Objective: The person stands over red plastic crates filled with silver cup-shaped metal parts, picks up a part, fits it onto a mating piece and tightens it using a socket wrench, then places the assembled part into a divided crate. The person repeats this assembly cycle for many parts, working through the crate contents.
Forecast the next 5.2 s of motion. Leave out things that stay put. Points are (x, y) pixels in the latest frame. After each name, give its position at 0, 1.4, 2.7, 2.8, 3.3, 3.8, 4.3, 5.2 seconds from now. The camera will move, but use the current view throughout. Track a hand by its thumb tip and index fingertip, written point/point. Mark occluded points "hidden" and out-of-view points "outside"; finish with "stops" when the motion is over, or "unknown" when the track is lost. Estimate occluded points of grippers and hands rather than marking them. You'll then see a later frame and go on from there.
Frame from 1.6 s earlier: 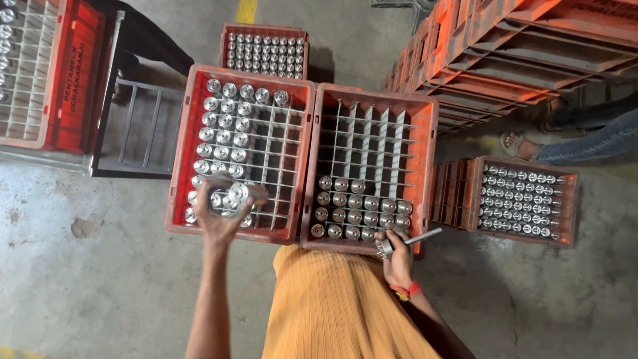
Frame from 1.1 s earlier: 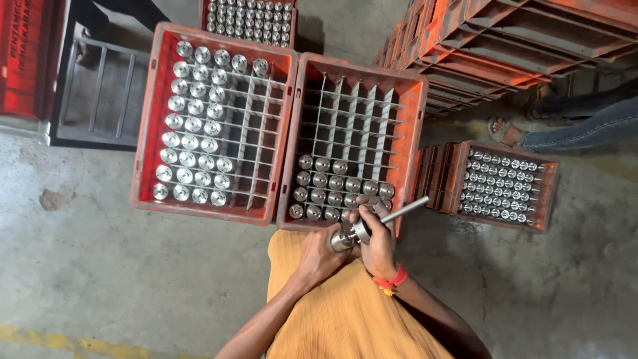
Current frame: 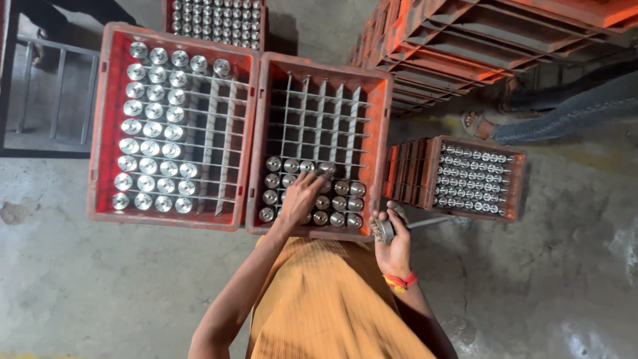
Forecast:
metal pin wrench with rod handle: (404, 226) (367, 226) (410, 231) (405, 229) (359, 228) (368, 216) (394, 226) (399, 226)
silver cup-shaped metal part: (187, 170) (321, 240) (338, 171) stops
silver cup-shaped metal part: (186, 187) (186, 187) (186, 187) (186, 187) (162, 205) (323, 238) (353, 244) (354, 173)
left hand: (316, 192)/(328, 175) (333, 252)/(328, 238) (263, 206)/(264, 194) (207, 206)/(201, 185) (178, 212)/(153, 199) (334, 250)/(323, 235) (360, 258)/(354, 234) (197, 204)/(190, 191)
right hand: (392, 213)/(390, 207) (353, 211)/(341, 205) (407, 211)/(395, 209) (400, 210)/(389, 209) (349, 212)/(338, 214) (359, 198)/(346, 201) (388, 210)/(375, 212) (395, 209)/(385, 208)

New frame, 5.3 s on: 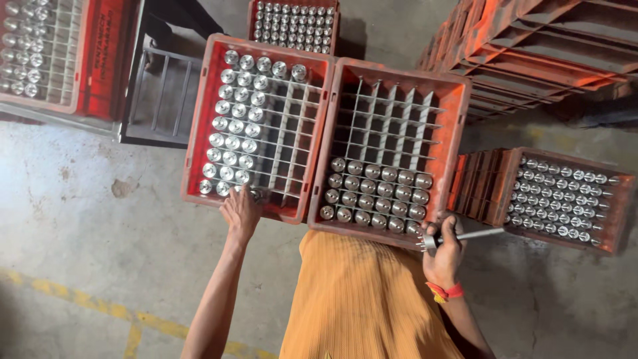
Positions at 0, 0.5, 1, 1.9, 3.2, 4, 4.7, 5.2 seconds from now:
metal pin wrench with rod handle: (457, 237) (422, 234) (449, 229) (497, 223) (424, 224) (436, 243) (415, 211) (431, 208)
silver cup-shaped metal part: (254, 194) (229, 192) (400, 242) (351, 207) (343, 155) (340, 150) stops
silver cup-shaped metal part: (298, 71) (298, 71) (298, 71) (298, 71) (298, 71) (299, 76) (373, 226) (375, 221)
left hand: (259, 199)/(247, 190) (243, 201)/(234, 176) (395, 246)/(387, 237) (350, 217)/(330, 208) (360, 172)/(363, 147) (316, 76)/(296, 63) (378, 244)/(375, 225) (385, 237)/(380, 212)
right hand: (453, 218)/(442, 217) (416, 217)/(406, 217) (442, 209)/(428, 208) (490, 201)/(477, 202) (420, 207)/(409, 205) (431, 227)/(422, 225) (408, 194)/(397, 195) (425, 190)/(415, 193)

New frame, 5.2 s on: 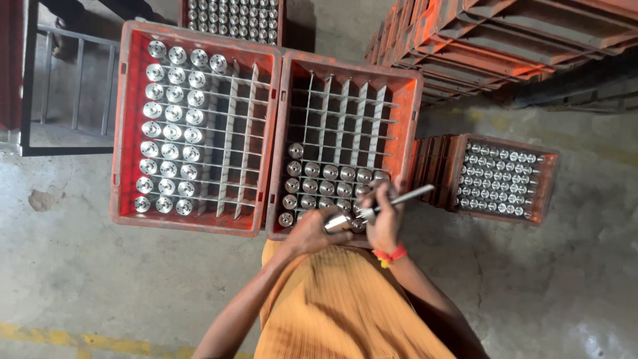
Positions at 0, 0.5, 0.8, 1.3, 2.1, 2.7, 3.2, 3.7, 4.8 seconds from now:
metal pin wrench with rod handle: (391, 202) (408, 208) (401, 217) (394, 230) (387, 209) (393, 203) (401, 213) (395, 217) (385, 222)
silver cup-shaped metal part: (337, 222) (296, 136) stops
silver cup-shaped metal part: (217, 63) (217, 63) (217, 63) (219, 62) (347, 230) (341, 219) (312, 152) stops
silver cup-shaped metal part: (183, 206) (183, 206) (183, 206) (183, 206) (183, 206) (183, 206) (183, 206) (180, 202) (344, 243)
left hand: (347, 235)/(341, 209) (288, 148)/(297, 130) (241, 105)/(238, 86) (230, 66)/(205, 43) (356, 244)/(349, 225) (344, 233)/(338, 214) (304, 187)/(315, 168) (197, 205)/(187, 198) (351, 253)/(345, 242)
right hand: (384, 185)/(375, 188) (404, 192)/(394, 188) (396, 200)/(386, 199) (390, 215)/(381, 213) (381, 190)/(368, 194) (389, 188)/(385, 183) (394, 198)/(385, 196) (386, 203)/(381, 205) (376, 204)/(361, 208)

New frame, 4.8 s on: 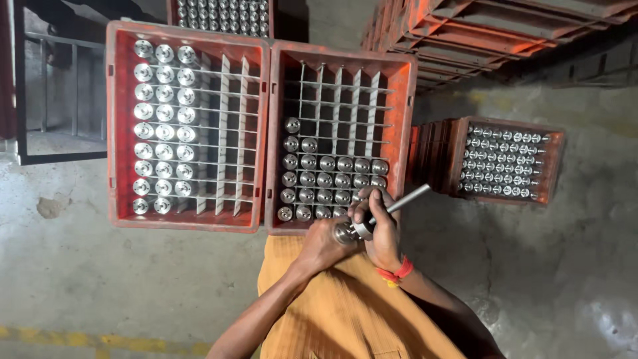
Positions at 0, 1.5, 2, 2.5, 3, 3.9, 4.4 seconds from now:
metal pin wrench with rod handle: (387, 210) (414, 211) (397, 212) (388, 212) (390, 215) (434, 199) (416, 205)
silver cup-shaped metal part: (345, 233) (325, 145) stops
silver cup-shaped metal part: (183, 188) (183, 188) (185, 187) (196, 205) (351, 235) (344, 150) (339, 151)
left hand: (355, 244)/(348, 233) (325, 181)/(323, 170) (199, 190)/(178, 180) (208, 191)/(193, 173) (362, 249)/(352, 234) (313, 178)/(349, 147) (203, 184)/(199, 162)
right hand: (376, 193)/(362, 198) (409, 192)/(398, 192) (387, 197)/(379, 200) (376, 198)/(367, 201) (377, 198)/(363, 203) (432, 181)/(419, 180) (408, 189)/(399, 190)

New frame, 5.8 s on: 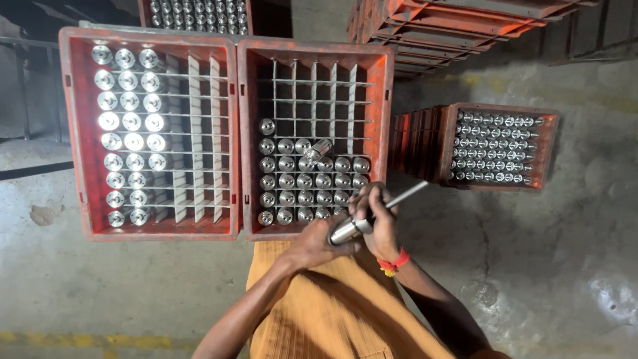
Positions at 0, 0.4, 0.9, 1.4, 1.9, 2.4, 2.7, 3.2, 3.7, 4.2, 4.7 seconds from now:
metal pin wrench with rod handle: (388, 205) (423, 198) (400, 208) (400, 203) (388, 212) (382, 192) (372, 210) (419, 185) (407, 196) (392, 197) (373, 188)
silver cup-shaped metal part: (344, 232) (341, 157) (341, 145) stops
silver cup-shaped metal part: (157, 162) (157, 162) (157, 162) (157, 162) (139, 178) (325, 210) (337, 223) (348, 159) (363, 140) stops
silver cup-shaped metal part: (155, 143) (155, 143) (155, 143) (155, 143) (155, 143) (155, 143) (155, 143) (155, 143) (155, 143) (151, 141) (289, 193)
left hand: (355, 253)/(350, 231) (325, 172)/(340, 144) (316, 172)/(319, 155) (174, 188)/(156, 168) (162, 173)/(136, 165) (330, 219)/(329, 211) (342, 237)/(336, 225) (335, 178)/(343, 142) (261, 168)/(263, 157) (167, 135)/(139, 127) (302, 195)/(297, 188)
right hand: (378, 189)/(367, 195) (419, 178)/(407, 179) (393, 191)/(382, 194) (389, 187)/(379, 188) (378, 196)/(370, 197) (371, 174)/(360, 178) (363, 192)/(351, 197) (413, 168)/(403, 167) (399, 179)/(391, 180) (385, 185)/(376, 185) (363, 172)/(355, 175)

